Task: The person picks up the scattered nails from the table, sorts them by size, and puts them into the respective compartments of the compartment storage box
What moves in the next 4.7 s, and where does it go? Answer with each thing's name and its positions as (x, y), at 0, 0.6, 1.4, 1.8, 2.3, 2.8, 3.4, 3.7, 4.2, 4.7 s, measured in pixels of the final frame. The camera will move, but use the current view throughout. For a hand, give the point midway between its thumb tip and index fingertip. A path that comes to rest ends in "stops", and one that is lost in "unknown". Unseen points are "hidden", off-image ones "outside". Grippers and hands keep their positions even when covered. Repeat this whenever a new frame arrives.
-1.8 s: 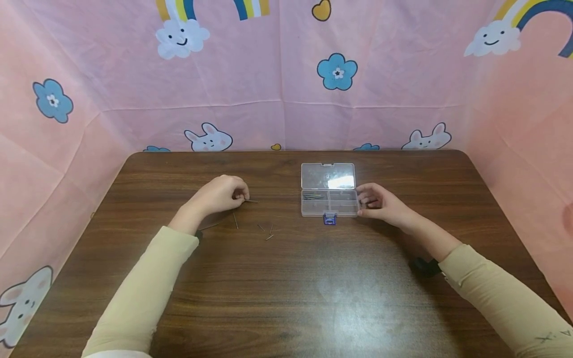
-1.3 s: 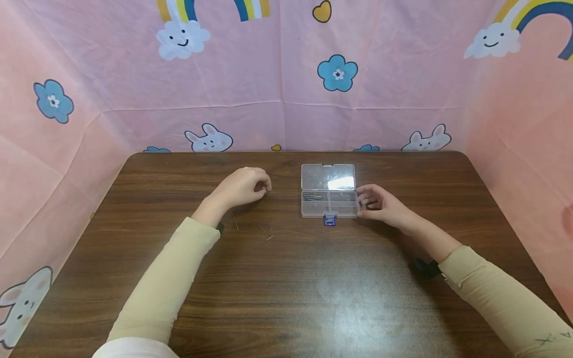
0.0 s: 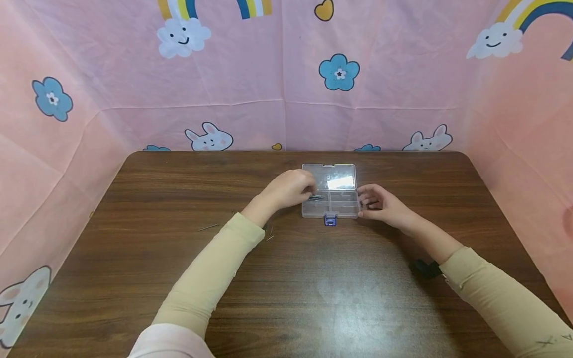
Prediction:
long metal nail: (236, 223) (236, 223) (236, 223) (236, 223) (236, 223) (236, 223) (242, 216) (247, 209) (268, 195) (297, 190)
left hand: (302, 193) (303, 198) (265, 195) (247, 198) (233, 207) (225, 213) (225, 212) (230, 206) (251, 191) (279, 188)

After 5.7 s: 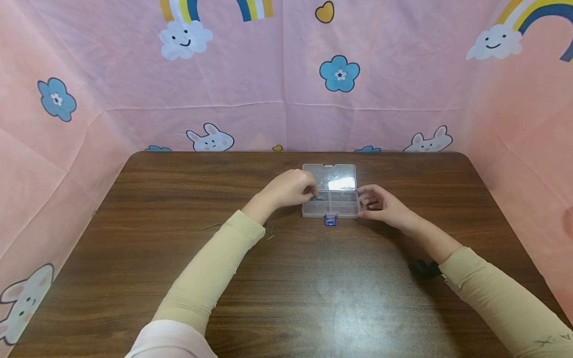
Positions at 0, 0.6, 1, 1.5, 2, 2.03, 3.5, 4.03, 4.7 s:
left hand: (304, 195) (303, 195) (299, 194) (283, 196) (266, 197) (265, 197) (213, 214) (202, 225) (202, 223)

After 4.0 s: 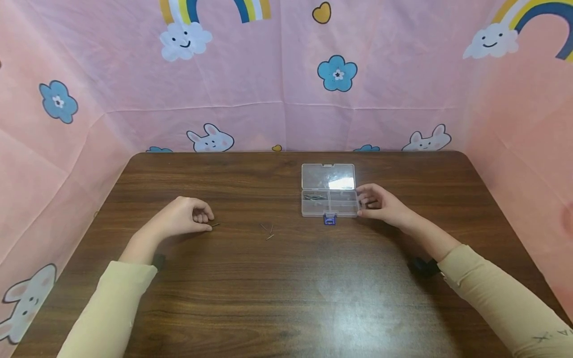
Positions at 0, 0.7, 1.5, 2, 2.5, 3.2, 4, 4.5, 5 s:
long metal nail: (213, 226) (214, 222) (242, 208) (269, 202) (297, 198) (318, 199) hidden hidden hidden
left hand: (203, 225) (202, 223) (228, 207) (255, 202) (282, 197) (306, 196) (301, 195) (278, 199) (263, 210)

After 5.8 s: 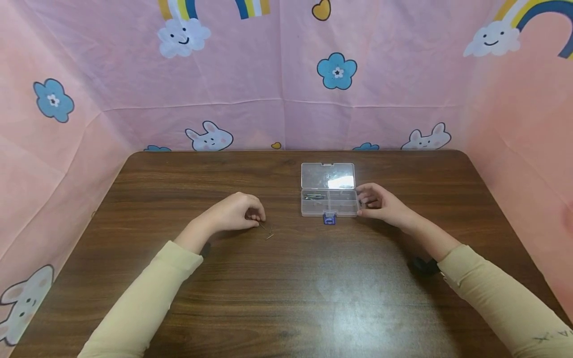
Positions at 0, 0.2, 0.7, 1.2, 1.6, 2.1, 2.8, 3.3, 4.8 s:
short thin nail: (263, 228) (263, 228) (264, 225) (273, 213) (290, 203) (307, 197) (313, 204) hidden hidden
left hand: (252, 222) (252, 223) (251, 222) (259, 210) (276, 200) (294, 193) (302, 202) (293, 198) (264, 221)

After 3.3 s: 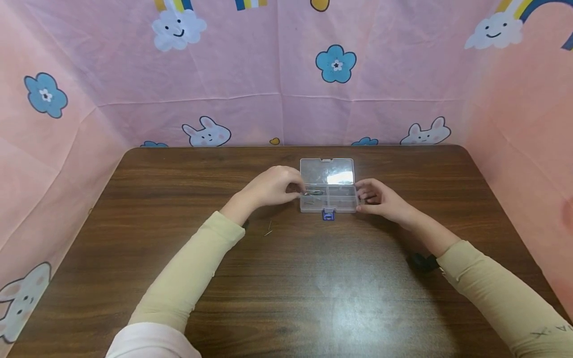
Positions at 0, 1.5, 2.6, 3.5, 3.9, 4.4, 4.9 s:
short thin nail: (270, 223) (270, 223) (270, 224) (278, 217) (292, 208) (305, 202) (312, 203)
left hand: (292, 194) (263, 217) (261, 223) (264, 215) (278, 206) (292, 201) (300, 201)

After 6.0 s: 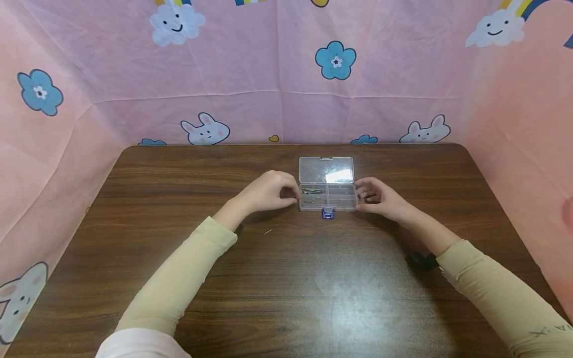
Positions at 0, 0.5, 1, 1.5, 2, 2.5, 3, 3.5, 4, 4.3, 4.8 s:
short shiny nail: (268, 232) (268, 232) (268, 232) (268, 232) (268, 230) (270, 230) (278, 220) (298, 207) (309, 201) (313, 201) hidden
left hand: (288, 200) (270, 209) (263, 219) (260, 229) (259, 228) (257, 228) (264, 219) (284, 207) (297, 200) (301, 200) (303, 201)

